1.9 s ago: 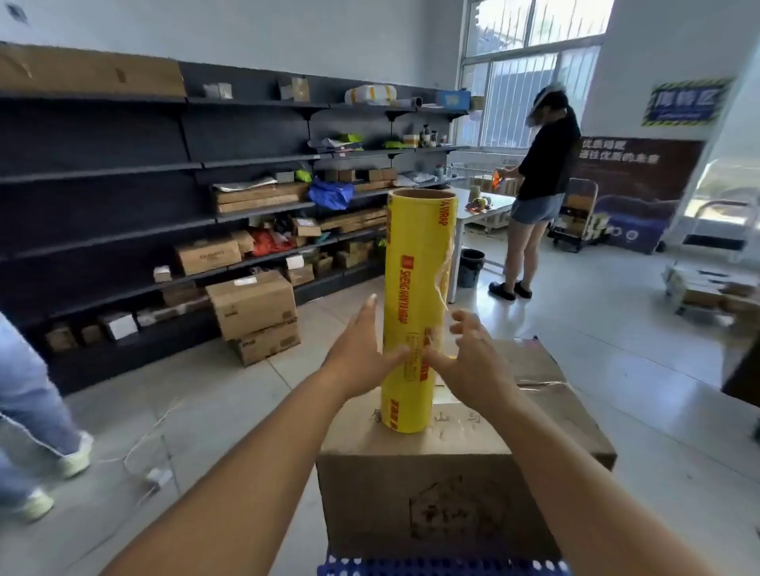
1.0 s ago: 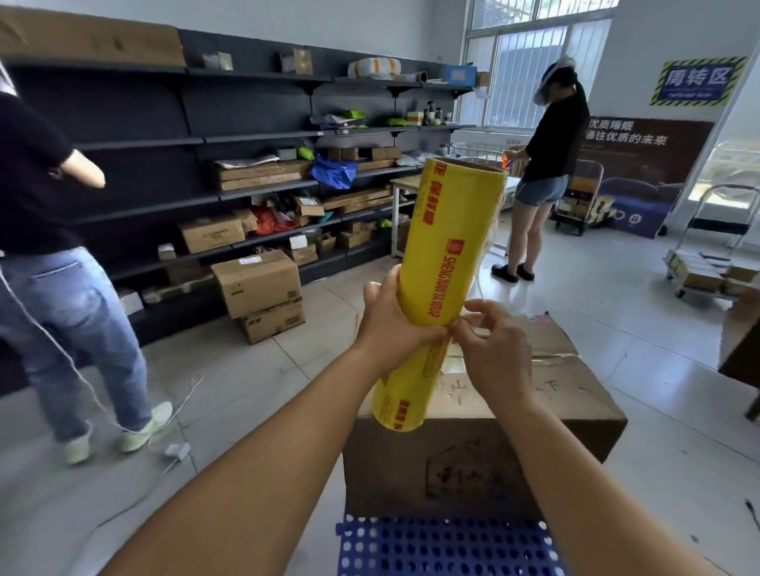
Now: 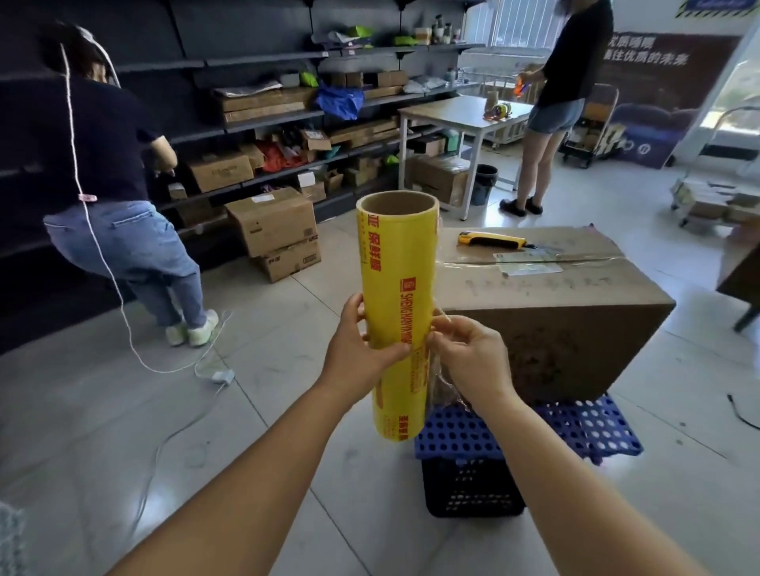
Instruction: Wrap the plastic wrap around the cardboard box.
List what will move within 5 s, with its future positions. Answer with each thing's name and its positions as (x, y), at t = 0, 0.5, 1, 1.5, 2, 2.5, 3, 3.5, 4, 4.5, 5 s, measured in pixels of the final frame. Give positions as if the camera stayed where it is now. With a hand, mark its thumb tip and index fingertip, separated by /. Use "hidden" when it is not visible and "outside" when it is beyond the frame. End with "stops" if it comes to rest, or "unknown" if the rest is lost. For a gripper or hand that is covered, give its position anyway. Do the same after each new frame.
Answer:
yellow plastic wrap roll: (399, 318) (378, 336) (403, 327) (402, 334) (402, 333) (401, 332) (397, 326) stops
left hand: (412, 340)/(371, 289) (390, 358)/(363, 312) (407, 347)/(388, 307) (404, 356)/(387, 315) (403, 352)/(386, 314) (401, 342)/(385, 311) (401, 331)/(387, 290) (399, 328)/(391, 277) (403, 321)/(391, 270) (386, 319)/(388, 290) (395, 305)/(393, 296)
right hand: (428, 332)/(426, 323) (404, 353)/(400, 350) (433, 349)/(428, 350) (439, 356)/(439, 357) (451, 356)/(468, 361) (454, 361)/(461, 355) (433, 335)/(464, 347) (439, 329)/(465, 347) (439, 367)/(451, 370) (409, 385)/(418, 383) (409, 390)/(418, 379)

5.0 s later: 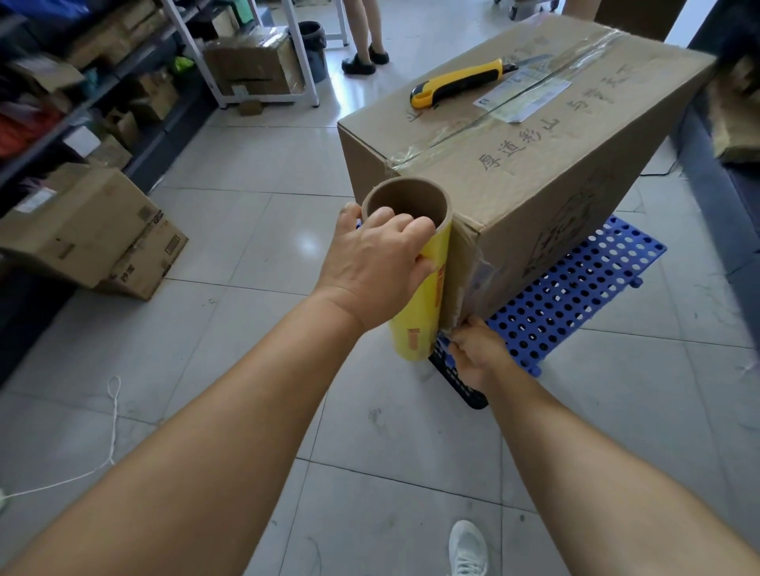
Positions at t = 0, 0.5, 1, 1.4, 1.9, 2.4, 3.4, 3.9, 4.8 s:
yellow plastic wrap roll: (416, 273) (393, 265) (395, 274) (397, 273) (401, 275) (393, 259) (354, 230) (334, 203) (326, 169)
left hand: (430, 258)/(416, 246) (405, 243)/(393, 229) (392, 249)/(380, 230) (390, 254)/(375, 233) (368, 253)/(354, 229) (349, 210)/(341, 201) (305, 165)/(308, 152) (282, 125)/(299, 113) (271, 88)/(289, 80)
right hand: (451, 340)/(448, 320) (453, 337)/(449, 317) (429, 334)/(451, 319) (414, 345)/(422, 348) (401, 348)/(412, 352) (387, 327)/(385, 322) (345, 304)/(348, 306) (332, 287)/(338, 289) (326, 243)/(332, 245)

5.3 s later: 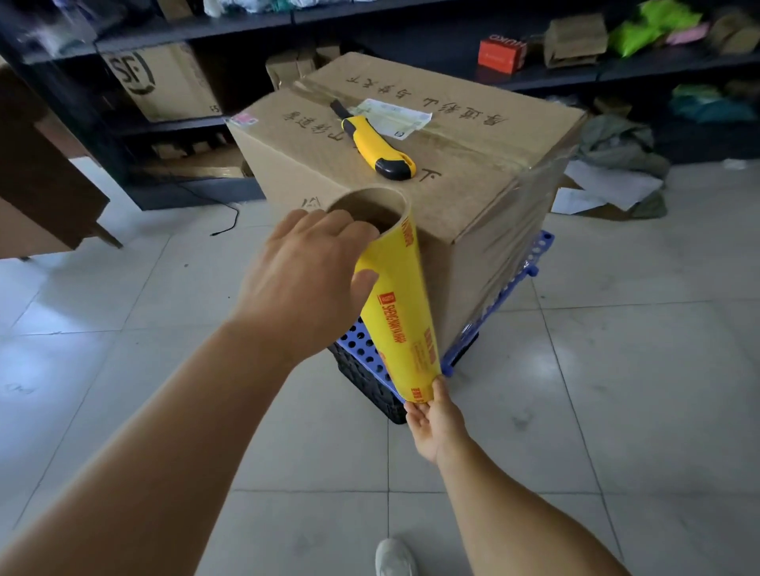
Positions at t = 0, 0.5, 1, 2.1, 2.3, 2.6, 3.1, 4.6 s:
yellow plastic wrap roll: (395, 303) (397, 292) (372, 302) (305, 262) (305, 254) (287, 247) (271, 245) (220, 171)
left hand: (368, 264)/(364, 233) (338, 260)/(349, 228) (325, 245)/(311, 234) (232, 196)/(238, 181) (228, 192)/(232, 174) (216, 172)/(226, 162) (208, 165)/(221, 151) (175, 92)/(180, 81)
right hand: (437, 376)/(418, 389) (429, 378)/(417, 385) (407, 386)/(398, 391) (317, 352)/(320, 354) (317, 340)/(318, 343) (301, 337)/(301, 341) (264, 323)/(277, 330) (218, 241)/(233, 260)

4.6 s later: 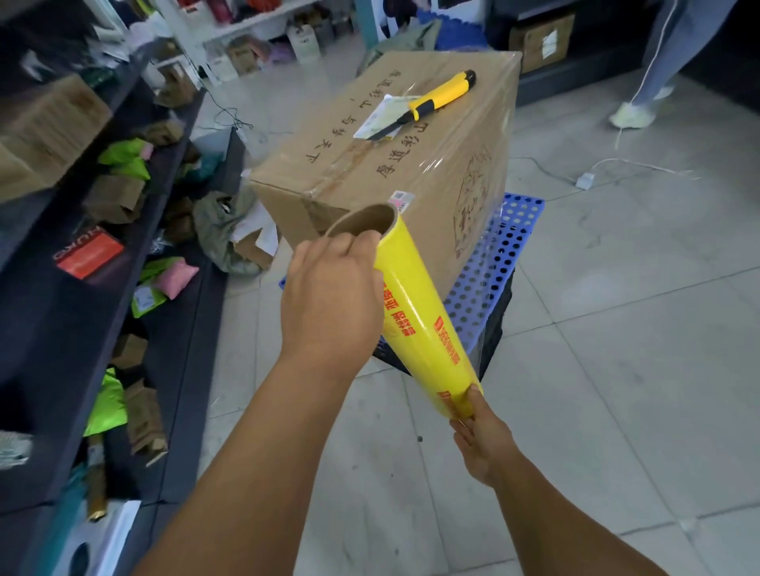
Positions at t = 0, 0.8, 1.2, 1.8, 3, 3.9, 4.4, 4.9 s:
yellow plastic wrap roll: (416, 314) (351, 317) (332, 296) (326, 275) (282, 278) (242, 245) (251, 217) (266, 194)
left hand: (363, 277)/(362, 247) (279, 276)/(280, 260) (255, 258)/(264, 243) (242, 225)/(258, 217) (205, 208)/(222, 200) (172, 182)/(181, 173) (190, 147)/(195, 142) (217, 122)/(225, 120)
right hand: (469, 387)/(466, 403) (406, 389)/(408, 404) (376, 372)/(380, 386) (365, 349)/(360, 361) (291, 373)/(305, 381) (247, 324)/(264, 336) (255, 288)/(268, 300) (268, 261)/(283, 271)

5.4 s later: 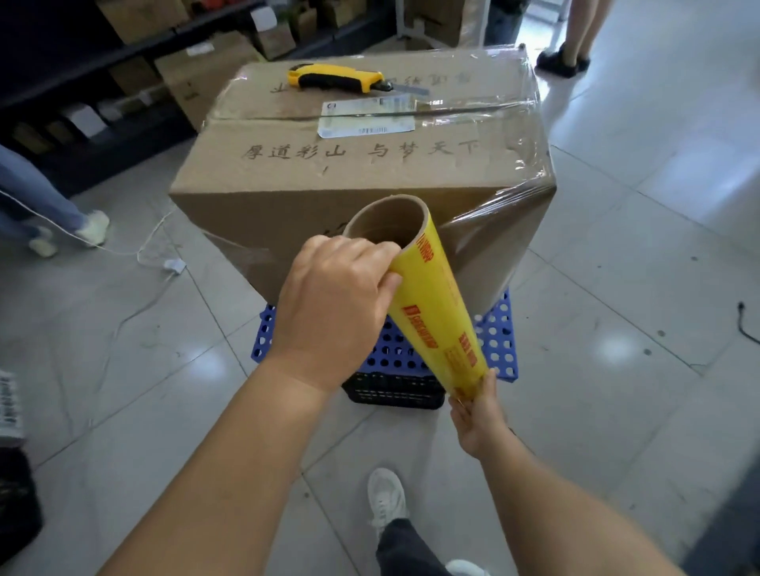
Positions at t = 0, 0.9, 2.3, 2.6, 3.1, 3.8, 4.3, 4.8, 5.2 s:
yellow plastic wrap roll: (429, 300) (365, 306) (210, 307) (189, 291) (188, 249) (216, 204) (224, 208) (204, 182) (212, 170)
left hand: (397, 270)/(392, 252) (292, 250)/(300, 237) (96, 241)/(101, 227) (74, 221)/(77, 210) (83, 185)/(92, 180) (117, 126)/(134, 132) (131, 118)/(145, 124) (123, 82)/(146, 99) (151, 75)/(162, 84)
right hand: (487, 366)/(470, 379) (404, 399)/(398, 404) (248, 403)/(258, 405) (226, 383)/(237, 390) (225, 335)/(225, 335) (242, 288)/(238, 287) (237, 290)/(241, 288) (208, 258)/(225, 265) (209, 244)/(224, 253)

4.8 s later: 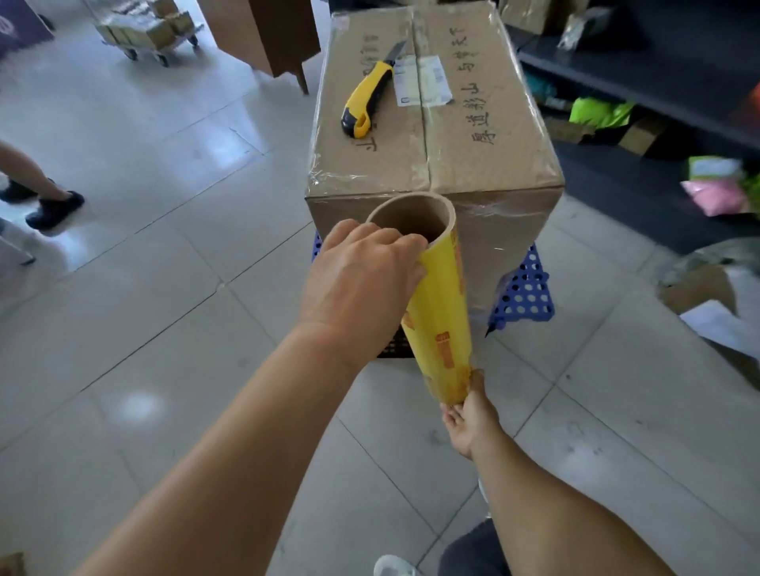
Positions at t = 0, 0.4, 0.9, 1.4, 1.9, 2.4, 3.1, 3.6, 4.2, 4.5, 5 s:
yellow plastic wrap roll: (435, 302) (405, 306) (378, 299) (360, 299) (335, 291) (306, 288) (261, 254) (253, 219) (251, 175) (267, 163) (283, 139)
left hand: (420, 258)/(409, 267) (363, 265)/(358, 271) (312, 244)/(316, 249) (280, 236)/(284, 234) (257, 228)/(274, 216) (209, 217)/(235, 209) (168, 180)/(189, 172) (173, 131)/(188, 126) (203, 83)/(213, 80) (226, 76)/(231, 67) (250, 43)/(255, 43)
right hand: (474, 368)/(452, 384) (448, 380)/(432, 395) (416, 382)/(396, 385) (387, 389)/(375, 389) (352, 380)/(346, 379) (321, 374)/(322, 374) (270, 339)/(271, 333) (259, 302)/(264, 304) (247, 259)/(257, 263) (258, 242)/(267, 247) (267, 213)/(277, 222)

